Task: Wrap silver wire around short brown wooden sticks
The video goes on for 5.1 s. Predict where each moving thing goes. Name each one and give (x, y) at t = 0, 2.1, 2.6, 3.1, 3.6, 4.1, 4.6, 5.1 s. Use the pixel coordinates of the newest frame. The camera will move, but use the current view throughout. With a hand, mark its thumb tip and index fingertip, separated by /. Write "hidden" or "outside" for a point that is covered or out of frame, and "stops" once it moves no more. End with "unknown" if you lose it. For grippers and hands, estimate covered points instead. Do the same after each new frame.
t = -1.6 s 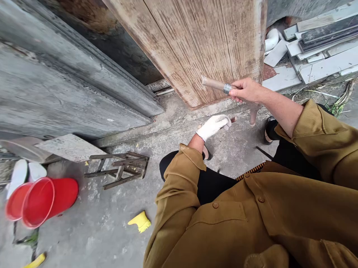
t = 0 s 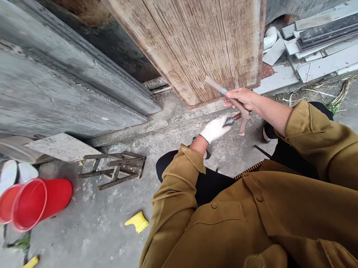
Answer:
bent light brown stick with wire coil: (230, 98) (244, 127) (234, 99) (245, 126) (235, 94) (245, 130) (240, 96) (243, 128)
short reddish-brown stick with wire coil: (231, 120) hidden (245, 125) (245, 132) (246, 123) (242, 122) (244, 123) (240, 128)
left hand: (230, 127)/(229, 117) (232, 124)/(230, 126) (228, 112)/(229, 118) (232, 126)/(231, 127) (230, 116)/(230, 121) (231, 126)/(230, 128) (231, 122)/(230, 127) (224, 122)/(223, 125)
right hand: (224, 94)/(226, 96) (246, 132)/(247, 126) (227, 96)/(230, 103) (244, 128)/(246, 123) (226, 95)/(231, 101) (247, 132)/(250, 130) (233, 98)/(236, 101) (245, 131)/(248, 130)

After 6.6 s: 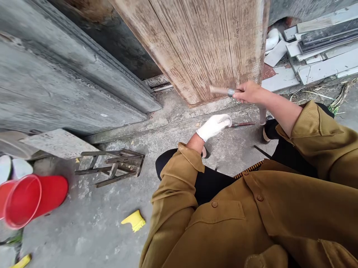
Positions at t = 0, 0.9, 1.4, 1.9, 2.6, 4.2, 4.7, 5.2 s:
bent light brown stick with wire coil: (238, 95) (240, 93) (241, 128) (239, 89) (240, 101) hidden (242, 88) (240, 118)
short reddish-brown stick with wire coil: (241, 124) (240, 121) (236, 124) (238, 120) (236, 121) (232, 123) stops
left hand: (232, 122)/(231, 126) (232, 119)/(230, 124) (230, 123)/(229, 126) (233, 120)/(232, 123) (227, 114)/(226, 118) (233, 124)/(229, 129) (231, 117)/(231, 123) (232, 123)/(228, 127)
right hand: (230, 98)/(234, 99) (230, 95)/(235, 102) (244, 130)/(247, 128) (229, 86)/(232, 95) (235, 109)/(236, 111) unknown

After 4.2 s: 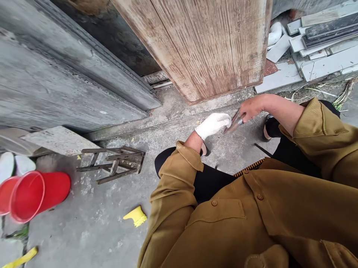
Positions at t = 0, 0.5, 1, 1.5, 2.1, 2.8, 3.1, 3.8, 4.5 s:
bent light brown stick with wire coil: hidden (243, 85) (240, 116) (243, 84) (239, 122) (238, 94) (239, 118) (239, 97) (240, 87)
short reddish-brown stick with wire coil: (232, 121) (230, 121) (231, 123) (229, 124) (229, 122) (223, 130) (222, 132) (220, 133) (217, 133)
left hand: (233, 122)/(229, 127) (231, 115)/(231, 121) (232, 121)/(228, 125) (230, 114)/(228, 120) (230, 119)/(226, 123) (234, 120)/(230, 125) (232, 121)/(227, 125) (233, 120)/(230, 124) (231, 114)/(229, 120)

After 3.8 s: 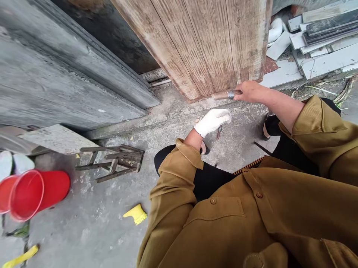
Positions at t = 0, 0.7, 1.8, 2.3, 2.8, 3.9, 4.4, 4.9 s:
bent light brown stick with wire coil: (238, 95) (239, 84) (234, 95) (229, 94) (231, 108) (236, 81) (241, 100) (239, 81)
short reddish-brown stick with wire coil: (219, 131) (216, 131) hidden (212, 125) (225, 134) (220, 121) (234, 110) hidden
left hand: (232, 118)/(229, 122) (230, 112)/(228, 118) (234, 117)/(230, 123) (220, 104)/(220, 112) (222, 114)/(218, 117) (225, 95)/(226, 105) (228, 103)/(225, 109) unknown
right hand: (234, 99)/(238, 98) (231, 87)/(235, 91) (225, 100)/(232, 99) (222, 101)/(228, 103) (230, 114)/(235, 112) (231, 88)/(233, 92) (242, 104)/(244, 104) (233, 85)/(236, 91)

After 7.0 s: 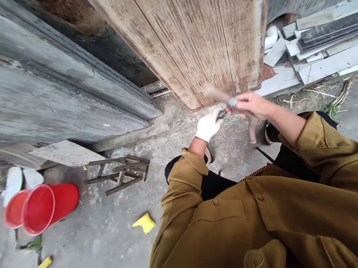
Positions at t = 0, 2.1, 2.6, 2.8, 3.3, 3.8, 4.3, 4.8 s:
bent light brown stick with wire coil: (237, 105) (233, 102) (230, 106) (232, 104) (233, 102) (230, 107) (232, 100) (231, 101)
short reddish-brown stick with wire coil: (223, 114) (226, 101) (226, 98) (226, 97) (229, 96) (231, 101) (227, 113) (233, 114)
right hand: (231, 109)/(229, 111) (227, 109)/(231, 105) (226, 112)/(230, 108) (226, 111)/(230, 107) (230, 107)/(231, 104) (224, 110)/(227, 107) (226, 108)/(227, 103) (231, 108)/(229, 103)

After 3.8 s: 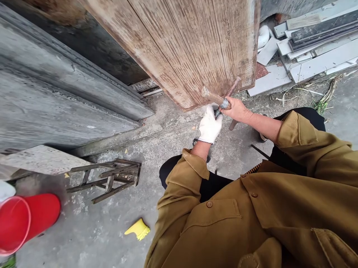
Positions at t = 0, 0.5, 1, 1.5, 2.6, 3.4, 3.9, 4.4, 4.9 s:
bent light brown stick with wire coil: (225, 105) (228, 98) (227, 99) (234, 94) (234, 92) (231, 98) (234, 128) (225, 106) (229, 97)
short reddish-brown stick with wire coil: (227, 99) (223, 111) (228, 113) (221, 107) (217, 106) (216, 130) (228, 141) (214, 132) (215, 124)
left hand: (219, 115)/(216, 108) (222, 118)/(218, 111) (226, 121)/(222, 115) (219, 112)/(217, 110) (191, 113)/(197, 107) (226, 121)/(226, 123) (227, 131)/(228, 128) (222, 109)/(226, 109) (218, 119)/(215, 107)
right hand: (220, 108)/(222, 105) (222, 106)/(223, 101) (226, 106)/(224, 101) (230, 102)/(229, 97) (224, 103)/(228, 96) (223, 97)/(230, 101) (241, 133)/(239, 132) (231, 111)/(224, 112) (229, 98)/(224, 101)

